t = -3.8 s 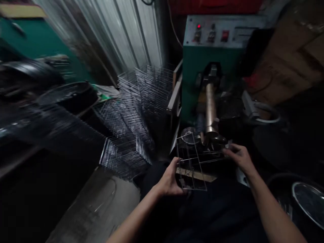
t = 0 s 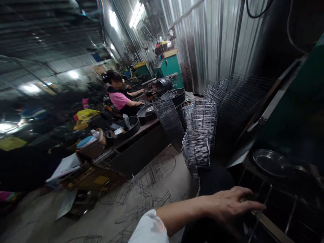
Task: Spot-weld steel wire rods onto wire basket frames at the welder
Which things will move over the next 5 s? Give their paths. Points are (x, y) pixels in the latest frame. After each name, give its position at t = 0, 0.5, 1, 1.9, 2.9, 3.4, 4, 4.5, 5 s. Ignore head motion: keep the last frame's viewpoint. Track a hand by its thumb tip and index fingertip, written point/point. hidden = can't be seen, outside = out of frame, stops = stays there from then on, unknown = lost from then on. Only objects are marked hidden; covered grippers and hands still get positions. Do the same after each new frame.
steel wire basket frame: (276, 209) (286, 208) (295, 202) (303, 191) (307, 191) (308, 191) (316, 195) (314, 192) (305, 181)
left hand: outside/(265, 203) outside/(277, 209) (273, 234)/(274, 187) (271, 215)/(272, 178) (281, 214)/(278, 174) (279, 211)/(281, 173) (286, 211)/(283, 173) (287, 211)/(286, 173) (285, 202)/(280, 166)

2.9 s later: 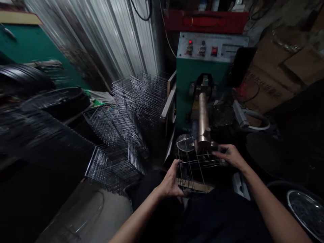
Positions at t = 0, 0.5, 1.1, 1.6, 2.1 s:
steel wire basket frame: (195, 164) (196, 163) (199, 165) (197, 163) (193, 158)
left hand: (187, 193)/(182, 160) (187, 190)/(183, 159) (189, 189)/(184, 158) (189, 189)/(184, 158) (187, 182)/(181, 154)
right hand: (212, 152)/(222, 156) (212, 150)/(220, 154) (220, 159)/(217, 155) (219, 154)/(220, 158) (208, 150)/(213, 153)

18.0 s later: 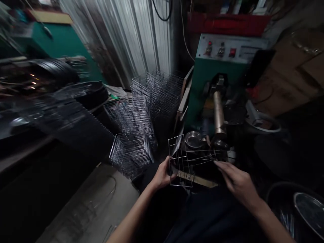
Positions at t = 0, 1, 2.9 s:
steel wire basket frame: (190, 161) (193, 155) (189, 150)
left hand: (176, 172)/(174, 163) (181, 166)/(180, 157) (186, 179)/(174, 147)
right hand: (224, 170)/(215, 162) (217, 155)/(208, 150) unknown

